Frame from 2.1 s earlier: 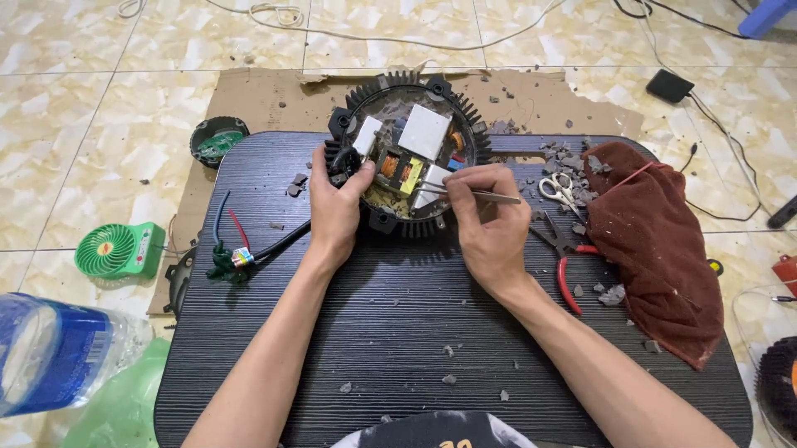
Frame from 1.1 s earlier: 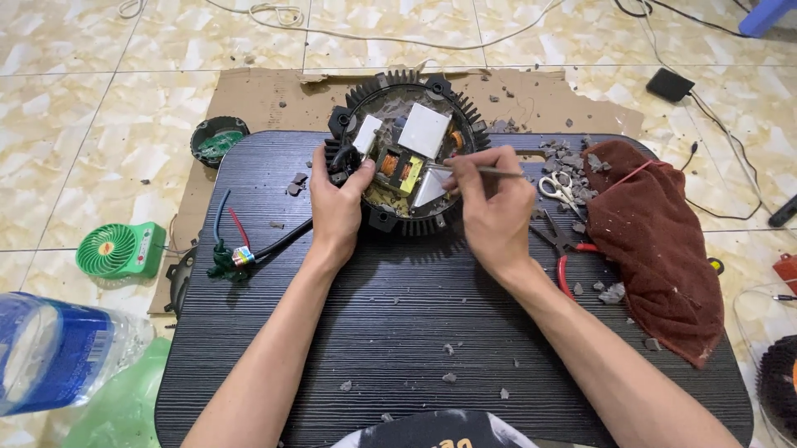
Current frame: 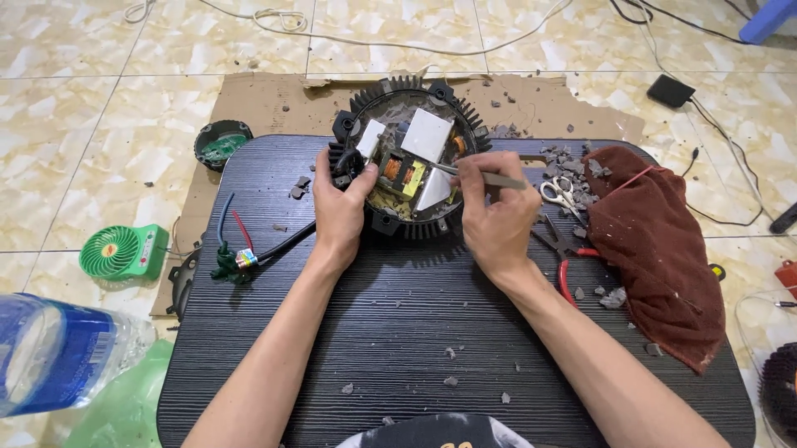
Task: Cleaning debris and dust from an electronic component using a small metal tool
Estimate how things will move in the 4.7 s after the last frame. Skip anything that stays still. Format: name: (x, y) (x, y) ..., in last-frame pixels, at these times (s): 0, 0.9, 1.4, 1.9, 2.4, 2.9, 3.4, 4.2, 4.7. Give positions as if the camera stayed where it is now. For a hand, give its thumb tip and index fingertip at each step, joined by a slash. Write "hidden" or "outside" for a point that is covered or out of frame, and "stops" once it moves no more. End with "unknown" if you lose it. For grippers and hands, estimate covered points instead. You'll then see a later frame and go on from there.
metal tweezers: (481, 177) (499, 182) (497, 172) (497, 172) (494, 172) (498, 180) (472, 189) (481, 184) (469, 199)
left hand: (385, 169)/(347, 141) (379, 174)/(344, 146) (383, 169)/(350, 141) (383, 169)/(353, 143) (384, 169)/(349, 142) (382, 169)/(352, 145) (386, 167)/(349, 141) (383, 169)/(351, 143) (379, 156)/(335, 130)
right hand: (463, 158)/(463, 164) (478, 162)/(477, 170) (493, 151)/(489, 156) (491, 150)/(488, 156) (477, 152)/(476, 160) (485, 159)/(482, 165) (446, 179)/(454, 181) (461, 168)/(467, 174) (443, 190)/(452, 205)

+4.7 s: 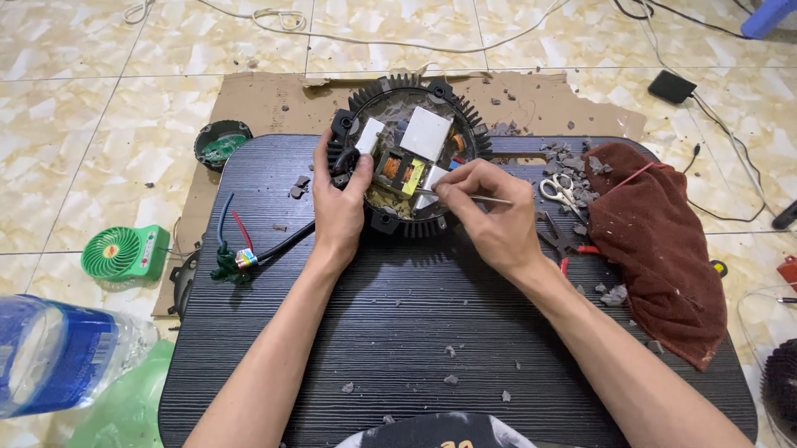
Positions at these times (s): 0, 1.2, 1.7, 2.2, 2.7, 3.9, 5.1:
metal tweezers: (467, 195) (469, 198) (469, 198) (462, 204) (470, 183) (473, 176) (446, 162)
right hand: (441, 187)/(450, 202) (435, 189)/(436, 203) (441, 189)/(446, 203) (433, 189)/(440, 208) (437, 167)/(445, 177) (438, 165)/(441, 174) (413, 160)/(423, 158)

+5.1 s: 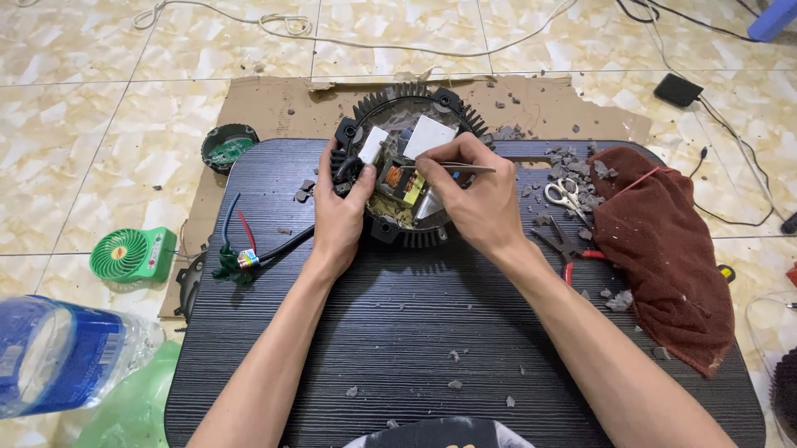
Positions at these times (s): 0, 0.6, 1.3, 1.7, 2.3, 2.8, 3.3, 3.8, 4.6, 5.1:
metal tweezers: (448, 167) (447, 162) (443, 143) (447, 152) (439, 140) (443, 135) (445, 135) (453, 183) (438, 191) (432, 183)
right hand: (415, 165)/(425, 163) (416, 163)/(420, 163) (409, 151)/(411, 158) (445, 140)/(438, 136) (439, 123)/(426, 134) (442, 112)/(432, 127) (445, 112)/(435, 125) (462, 172)/(442, 174) (421, 191)/(420, 183) (420, 183)/(416, 177)

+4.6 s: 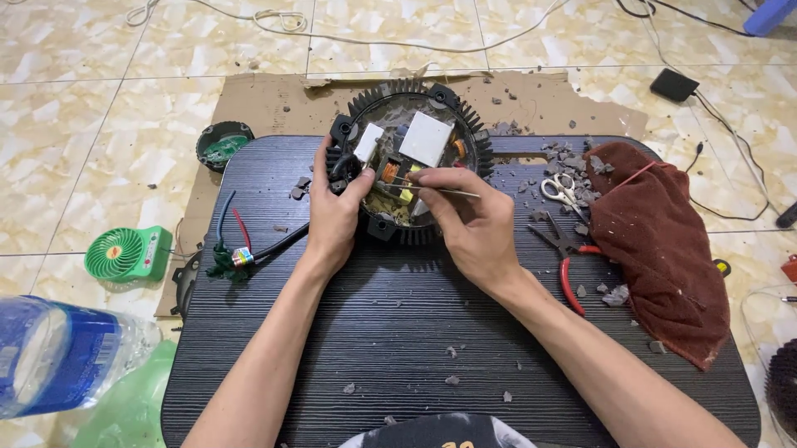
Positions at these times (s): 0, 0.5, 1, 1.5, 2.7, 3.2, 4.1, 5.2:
metal tweezers: (433, 189) (428, 180) (453, 165) (522, 167) (504, 202) stops
red-handled pliers: (565, 253) (565, 253) (565, 253) (565, 253) (565, 253) (565, 253) (558, 250) (542, 260)
right hand: (416, 189)/(415, 181) (415, 181)/(411, 175) (458, 152)/(453, 152) (515, 158)/(504, 166) (523, 168)/(527, 164) (539, 184)/(536, 178) (539, 223)/(540, 205) (537, 212)/(542, 189)

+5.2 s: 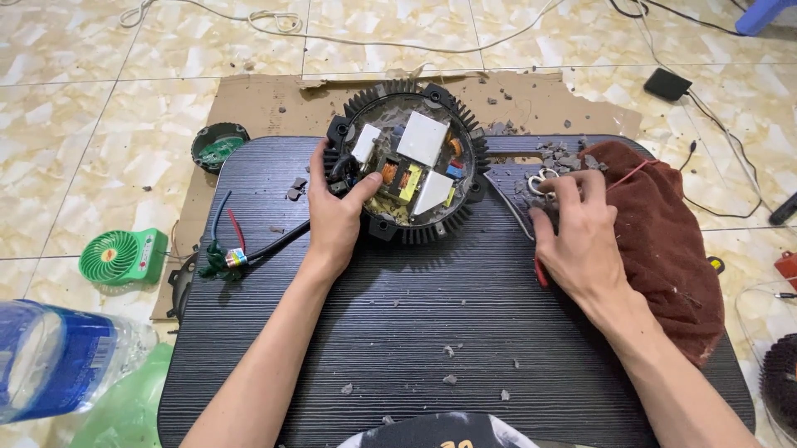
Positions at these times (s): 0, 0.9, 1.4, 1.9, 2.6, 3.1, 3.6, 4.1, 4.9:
red-handled pliers: (540, 259) (476, 253) (489, 230) (445, 303) (445, 303) (432, 300) (460, 219) (459, 191) (466, 205)
right hand: (535, 211)/(541, 188) (443, 227)/(465, 207) (478, 243)/(465, 203) (449, 233)/(446, 224) (460, 288)/(454, 286) (422, 305)/(427, 286) (445, 227)/(453, 204) (443, 194)/(450, 165) (454, 239)/(465, 192)

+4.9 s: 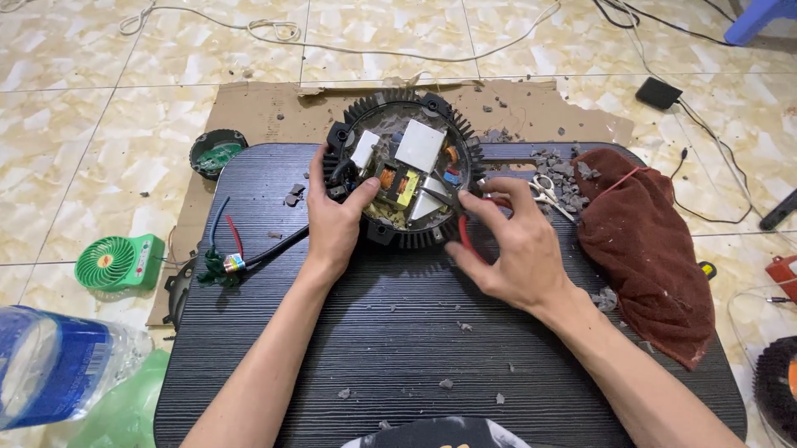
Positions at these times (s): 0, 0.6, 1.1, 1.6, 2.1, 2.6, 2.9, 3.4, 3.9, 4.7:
red-handled pliers: (463, 208) (468, 191) (457, 182) (456, 183) (446, 169) (463, 188) (437, 194) (442, 195) (443, 194) (450, 187)
right hand: (452, 242)/(463, 196) (478, 180)/(481, 176) (478, 155)/(493, 146) (476, 135)/(485, 126) (420, 140)/(400, 129) (439, 157)/(418, 145) (447, 158)/(426, 148) (454, 165)/(433, 161) (457, 166)/(436, 165) (441, 137)/(446, 119)

